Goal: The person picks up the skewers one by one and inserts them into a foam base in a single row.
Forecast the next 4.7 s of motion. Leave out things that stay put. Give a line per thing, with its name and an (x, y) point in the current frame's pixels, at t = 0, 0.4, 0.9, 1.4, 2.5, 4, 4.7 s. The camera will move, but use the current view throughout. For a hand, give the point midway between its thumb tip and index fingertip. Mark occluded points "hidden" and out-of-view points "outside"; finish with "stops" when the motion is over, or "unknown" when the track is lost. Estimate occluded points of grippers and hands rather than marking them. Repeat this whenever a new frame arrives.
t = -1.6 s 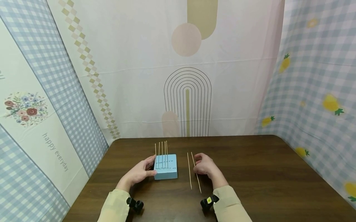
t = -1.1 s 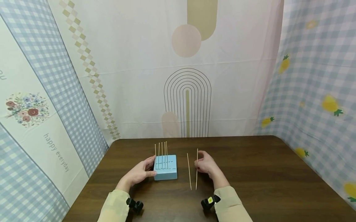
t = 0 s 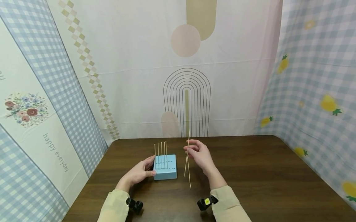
thin bamboo skewer: (187, 153) (182, 151) (178, 149) (175, 149) (172, 153) (170, 154) (169, 155)
right hand: (188, 145) (183, 145) (179, 145) (175, 147) (173, 149) (170, 154) (170, 155)

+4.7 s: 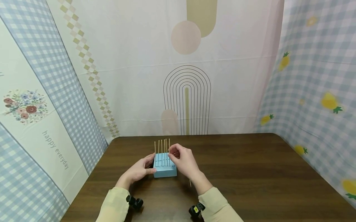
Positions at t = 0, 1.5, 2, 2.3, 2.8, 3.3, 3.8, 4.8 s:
thin bamboo skewer: (190, 183) (190, 183) (190, 183) (190, 183) (190, 183) (188, 170) (188, 171) (189, 166)
right hand: (170, 153) (172, 153) (176, 150) (180, 152) (187, 163) (188, 167) (190, 167) (190, 160)

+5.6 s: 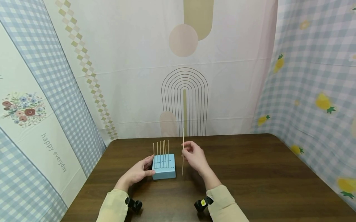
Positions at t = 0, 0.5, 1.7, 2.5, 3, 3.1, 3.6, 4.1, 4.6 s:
thin bamboo skewer: (183, 152) (179, 148) (177, 149) (172, 154) (173, 154) (172, 154) (173, 154) (173, 154) hidden
right hand: (184, 148) (179, 146) (177, 149) (174, 153) (173, 154) stops

